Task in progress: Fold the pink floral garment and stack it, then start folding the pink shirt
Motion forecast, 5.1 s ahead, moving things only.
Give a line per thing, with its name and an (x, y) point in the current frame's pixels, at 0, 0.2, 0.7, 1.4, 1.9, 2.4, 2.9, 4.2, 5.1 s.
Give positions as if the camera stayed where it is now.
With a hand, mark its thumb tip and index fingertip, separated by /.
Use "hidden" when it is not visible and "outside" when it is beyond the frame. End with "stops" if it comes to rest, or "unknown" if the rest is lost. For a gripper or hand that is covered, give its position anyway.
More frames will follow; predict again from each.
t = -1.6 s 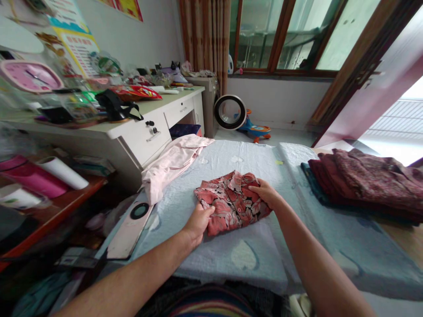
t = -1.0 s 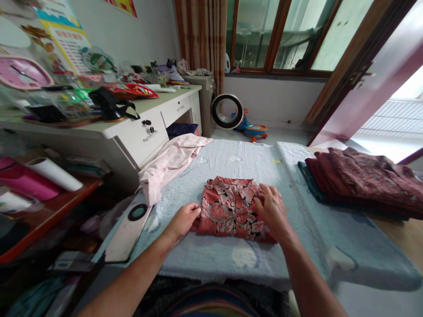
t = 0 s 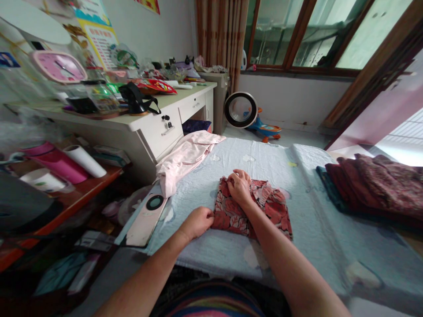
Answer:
left hand: (214, 220)/(212, 226) (212, 220)/(211, 226) (221, 215)/(224, 211) (275, 195)/(278, 198) (275, 190)/(276, 192) (276, 186)/(279, 187) (277, 184)/(280, 185) (260, 215)/(263, 201) (237, 187)/(244, 183)
right hand: (229, 182)/(227, 181) (227, 186)/(226, 182) (249, 196)/(246, 187) (291, 224)/(287, 218) (289, 225)/(283, 226) (289, 233)/(286, 231) (284, 231)/(281, 232) (274, 205)/(269, 197) (258, 191)/(252, 188)

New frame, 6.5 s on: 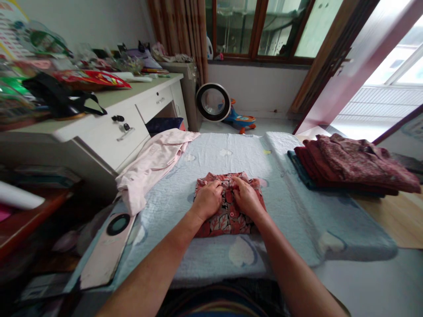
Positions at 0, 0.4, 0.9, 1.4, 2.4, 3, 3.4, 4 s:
left hand: (220, 194)/(223, 193) (221, 182)/(222, 182) (223, 196)/(222, 183) (223, 198)/(219, 183) (199, 201)/(193, 188) (209, 202)/(208, 198) unknown
right hand: (236, 189)/(230, 182) (231, 196)/(226, 194) (237, 195)/(235, 183) (234, 194)/(234, 184) (242, 196)/(243, 183) (257, 199)/(263, 202) (255, 199)/(256, 199) (250, 199)/(251, 193)

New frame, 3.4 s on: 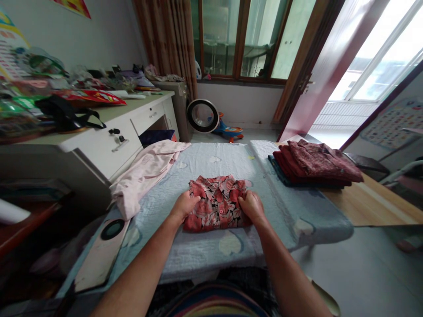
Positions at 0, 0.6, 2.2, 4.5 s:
pink floral garment: (217, 203) (217, 201) (326, 151) (293, 144)
right hand: (241, 197)/(243, 198) (237, 197)/(238, 193) (348, 146)/(351, 140) (306, 132)/(308, 126)

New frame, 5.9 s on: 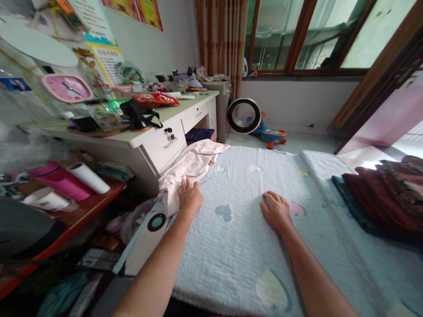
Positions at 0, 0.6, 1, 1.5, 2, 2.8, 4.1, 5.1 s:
pale pink shirt: (190, 167) (191, 163) (204, 170) (207, 173) (224, 171) (230, 178) (229, 178) (226, 178)
left hand: (196, 191)/(195, 183) (197, 170)/(200, 169) (228, 190)/(233, 188) (203, 188)/(195, 175) (250, 198)/(248, 181) (232, 201)/(236, 194) (241, 207)/(246, 200) (214, 190)/(220, 182)
right hand: (263, 202)/(263, 195) (263, 202)/(263, 195) (263, 202)/(263, 195) (263, 202)/(263, 195) (264, 202)/(262, 195) (266, 205)/(259, 199) (273, 198)/(276, 190) (268, 201)/(263, 194)

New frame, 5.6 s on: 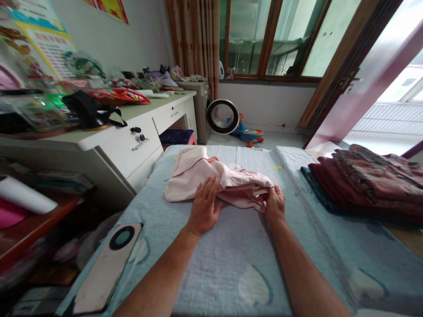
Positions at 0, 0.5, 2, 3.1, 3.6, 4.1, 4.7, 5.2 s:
pale pink shirt: (213, 178) (212, 181) (217, 182) (217, 187) (229, 190) (218, 182) (222, 181) (228, 181)
left hand: (218, 203)/(218, 181) (198, 197)/(193, 182) (232, 207)/(224, 180) (218, 193)/(219, 181) (207, 189)/(211, 185) (179, 180)/(179, 175) (219, 198)/(206, 182) (201, 186)/(202, 182)
right hand: (268, 184)/(266, 187) (247, 199)/(255, 182) (243, 204)/(241, 205) unknown

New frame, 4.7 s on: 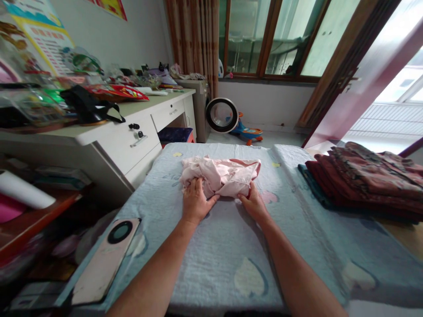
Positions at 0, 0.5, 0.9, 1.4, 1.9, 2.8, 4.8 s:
pale pink shirt: (220, 177) (226, 177) (225, 180) (227, 179) (227, 180) (226, 198) (233, 203)
left hand: (217, 194)/(204, 178) (199, 182)/(199, 178) (196, 179)/(192, 175) (216, 194)/(216, 185) (188, 179)/(189, 178) (196, 181)/(185, 169) (178, 186)/(183, 176)
right hand: (238, 196)/(241, 181) (258, 182)/(261, 178) (257, 184)/(259, 177) (239, 193)/(236, 190) (251, 185)/(250, 181) (254, 188)/(272, 170) unknown

